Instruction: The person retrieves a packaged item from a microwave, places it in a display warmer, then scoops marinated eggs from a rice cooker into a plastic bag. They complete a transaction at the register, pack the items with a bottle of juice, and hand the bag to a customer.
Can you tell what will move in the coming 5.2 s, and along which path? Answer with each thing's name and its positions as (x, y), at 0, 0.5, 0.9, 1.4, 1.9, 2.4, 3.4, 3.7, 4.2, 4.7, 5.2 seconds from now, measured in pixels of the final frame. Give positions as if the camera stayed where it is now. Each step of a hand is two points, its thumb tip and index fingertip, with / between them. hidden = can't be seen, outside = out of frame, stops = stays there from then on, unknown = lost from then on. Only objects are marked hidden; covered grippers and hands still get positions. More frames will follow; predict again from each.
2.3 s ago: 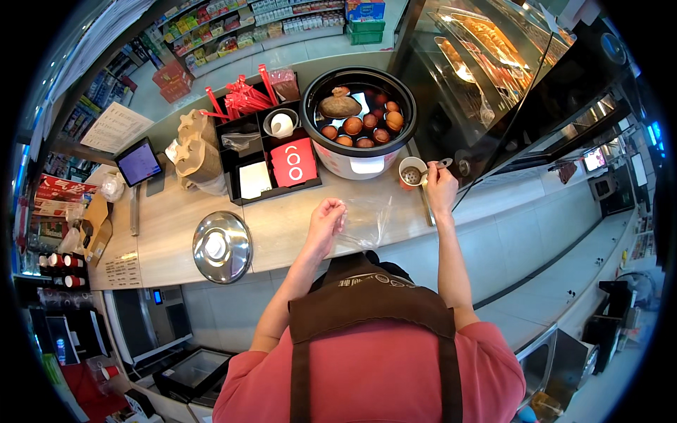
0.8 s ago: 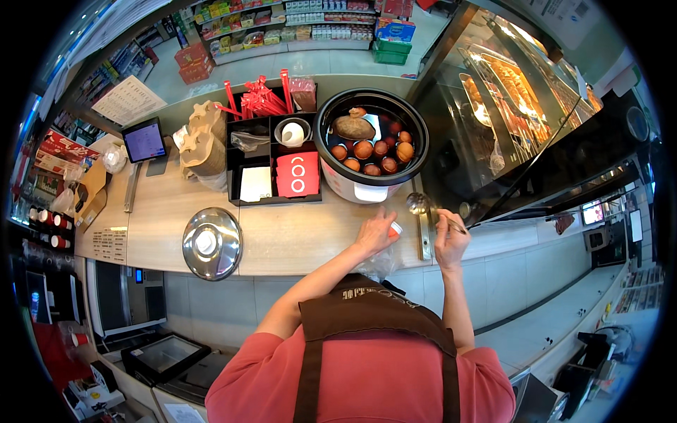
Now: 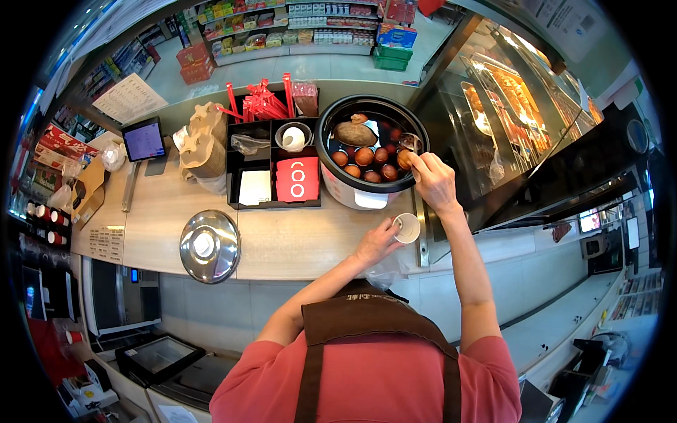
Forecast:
metal slotted ladle: (416, 154) (388, 158) (406, 148) (416, 145) (412, 152) (407, 186) (412, 189) (398, 179) (398, 180) (414, 162) (396, 178)
small clear plastic bag: (385, 269) (385, 269) (385, 269) (385, 269) (347, 242) (331, 245) (341, 230) stops
brown marinated egg: hidden hidden (377, 161) (383, 149) (380, 158) (369, 191) (342, 244) stops
left hand: (403, 244)/(396, 231) (406, 238)/(405, 222) (398, 240)/(394, 220) (367, 223)/(358, 216) (342, 219)/(336, 218) (336, 210)/(334, 213) (326, 217)/(326, 218) stops
right hand: (414, 165)/(412, 156) (380, 171)/(382, 163) (410, 143)/(405, 148) (433, 138)/(423, 140) (428, 143)/(419, 146) (428, 175)/(415, 181) (419, 210)/(417, 204) (401, 199)/(397, 187) (406, 199)/(401, 191) (418, 161)/(413, 160) (400, 187)/(396, 180)

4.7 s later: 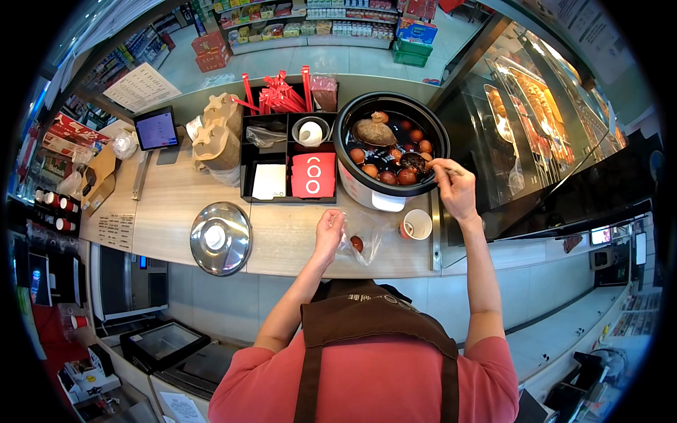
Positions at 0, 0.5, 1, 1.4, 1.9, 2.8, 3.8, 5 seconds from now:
metal slotted ladle: (434, 166) (414, 181) (440, 159) (445, 164) (361, 246) (435, 229) (445, 213) (448, 217)
small clear plastic bag: (362, 239) (362, 238) (360, 237) (352, 241) (350, 245) (363, 254) (365, 255) (368, 249)
brown marinated egg: hidden (405, 176) (408, 167) (408, 171) (347, 236) (344, 231) stops
left hand: (343, 214)/(343, 215) (343, 213)/(343, 214) (342, 214)/(342, 214) (338, 211)/(338, 213) (333, 217)/(334, 218) (338, 217)/(338, 216) (373, 221)/(369, 219) (377, 240)/(374, 226)
right hand: (438, 165)/(433, 164) (418, 190)/(415, 183) (455, 152)/(446, 155) (464, 157)/(453, 158) (365, 246)/(364, 242) (445, 226)/(441, 226) (442, 216)/(460, 204) (452, 158)/(437, 152)

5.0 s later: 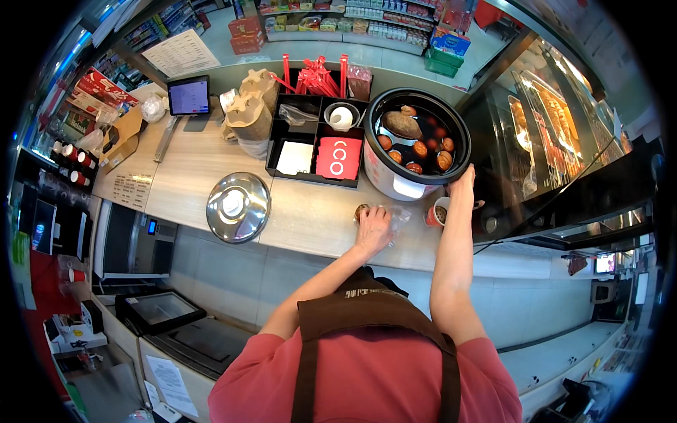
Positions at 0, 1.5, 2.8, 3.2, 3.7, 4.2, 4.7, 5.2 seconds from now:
small clear plastic bag: (386, 220) (272, 269) (350, 232) (452, 308) (523, 356) (568, 343) (603, 332) (621, 303)
brown marinated egg: hidden hidden hidden hidden (516, 357) (579, 332) (605, 316) (619, 306)
brown marinated egg: (362, 213) hidden hidden hidden hidden hidden hidden (620, 306)
round steel cooker lid: (238, 207) (265, 147) (420, 137) (420, 137) (420, 137) hidden hidden hidden
left hand: (390, 229)/(389, 215) (263, 258)/(264, 253) (352, 213)/(357, 208) (469, 303)/(476, 302) (532, 357)/(539, 355) (571, 342)/(570, 348) (608, 330)/(606, 333) (621, 301)/(620, 304)
right hand: (470, 162)/(456, 155) (265, 151)/(260, 130) (394, 224)/(420, 176) (433, 307)/(449, 290) (515, 357)/(515, 351) (565, 341)/(565, 337) (599, 329)/(598, 327) (617, 308)/(617, 306)

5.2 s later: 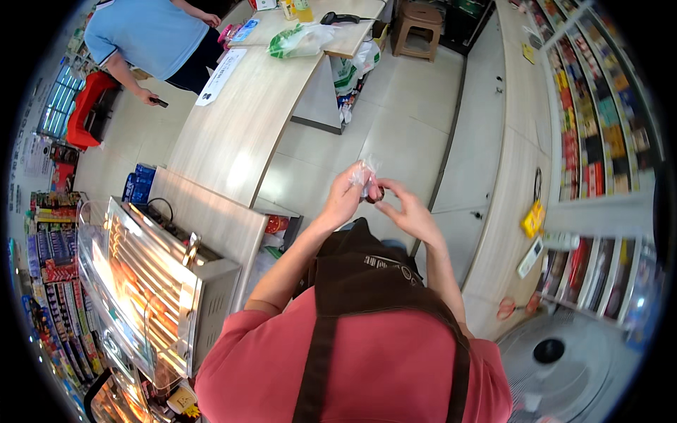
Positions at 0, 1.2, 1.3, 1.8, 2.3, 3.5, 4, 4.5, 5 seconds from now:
small clear plastic bag: (368, 183) outside outside outside stops
brown marinated egg: (373, 196) outside outside outside stops
brown marinated egg: (379, 191) outside outside outside stops
left hand: (366, 174)/(373, 183) outside outside outside stops
right hand: (378, 205)/(379, 186) outside outside outside outside outside outside outside outside

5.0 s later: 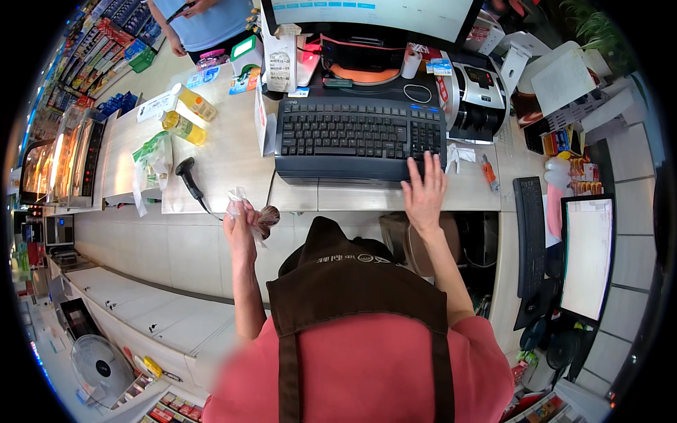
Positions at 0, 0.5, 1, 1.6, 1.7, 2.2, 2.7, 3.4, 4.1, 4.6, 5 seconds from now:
small clear plastic bag: (255, 214) (253, 212) (255, 210) (256, 207) (258, 207) (260, 213) (260, 225) (189, 216) (154, 218) (162, 200) (193, 196)
brown marinated egg: (270, 216) (268, 214) (269, 212) (271, 209) (272, 209) (273, 213) (274, 225) (199, 217) (159, 217) (172, 212) (182, 209)
left hand: (238, 200)/(249, 208) (237, 199)/(247, 207) (237, 195)/(249, 204) (239, 195)/(251, 203) (241, 195)/(253, 203) (243, 197)/(255, 207) (243, 211)/(254, 220) (178, 205)/(186, 212) (153, 215)/(156, 218) (161, 204)/(155, 193) (154, 205)/(142, 194)
right hand: (407, 181)/(414, 158) (396, 165)/(403, 146) (422, 160)/(428, 148) (432, 153)/(441, 140) (431, 152)/(441, 139) (431, 171)/(442, 155) (396, 191)/(395, 176) (225, 193)/(234, 166) (174, 229)/(172, 195) (167, 208)/(167, 205) (194, 191)/(194, 193)

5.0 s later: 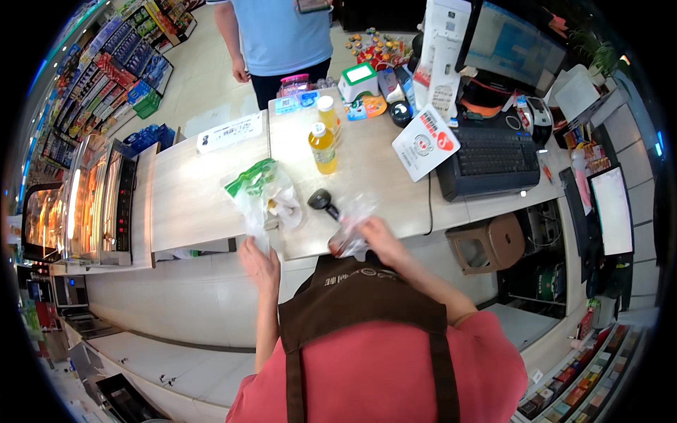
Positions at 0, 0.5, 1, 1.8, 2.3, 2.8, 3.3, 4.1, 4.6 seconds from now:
small clear plastic bag: (352, 229) (370, 179) (269, 195) (278, 193) (285, 191) (286, 194) (285, 195) hidden hidden
brown marinated egg: (336, 246) (351, 189) hidden hidden hidden hidden hidden hidden hidden
white and green plastic shopping bag: (264, 197) (256, 193) (259, 183) (269, 176) (266, 175) (268, 176) (266, 177) (257, 179) (252, 179)
yellow juice bottle with white cap: (323, 148) (323, 148) (323, 148) (323, 148) (323, 148) (324, 150) (336, 155) (235, 199) (239, 196)
left hand: (270, 250)/(252, 238) (228, 206)/(230, 206) (238, 201)/(241, 183) (241, 178)/(246, 163) (234, 164)/(241, 150) (237, 160)/(244, 148) (233, 160)/(243, 147) (203, 187)/(211, 173) (186, 183)/(197, 172)
right hand: (356, 223)/(351, 225) (373, 176)/(366, 178) (278, 188)/(270, 190) (280, 170)/(279, 173) (295, 187)/(286, 182) (315, 141)/(323, 120) (349, 148)/(357, 139) (241, 204)/(226, 196) (250, 197)/(230, 185)

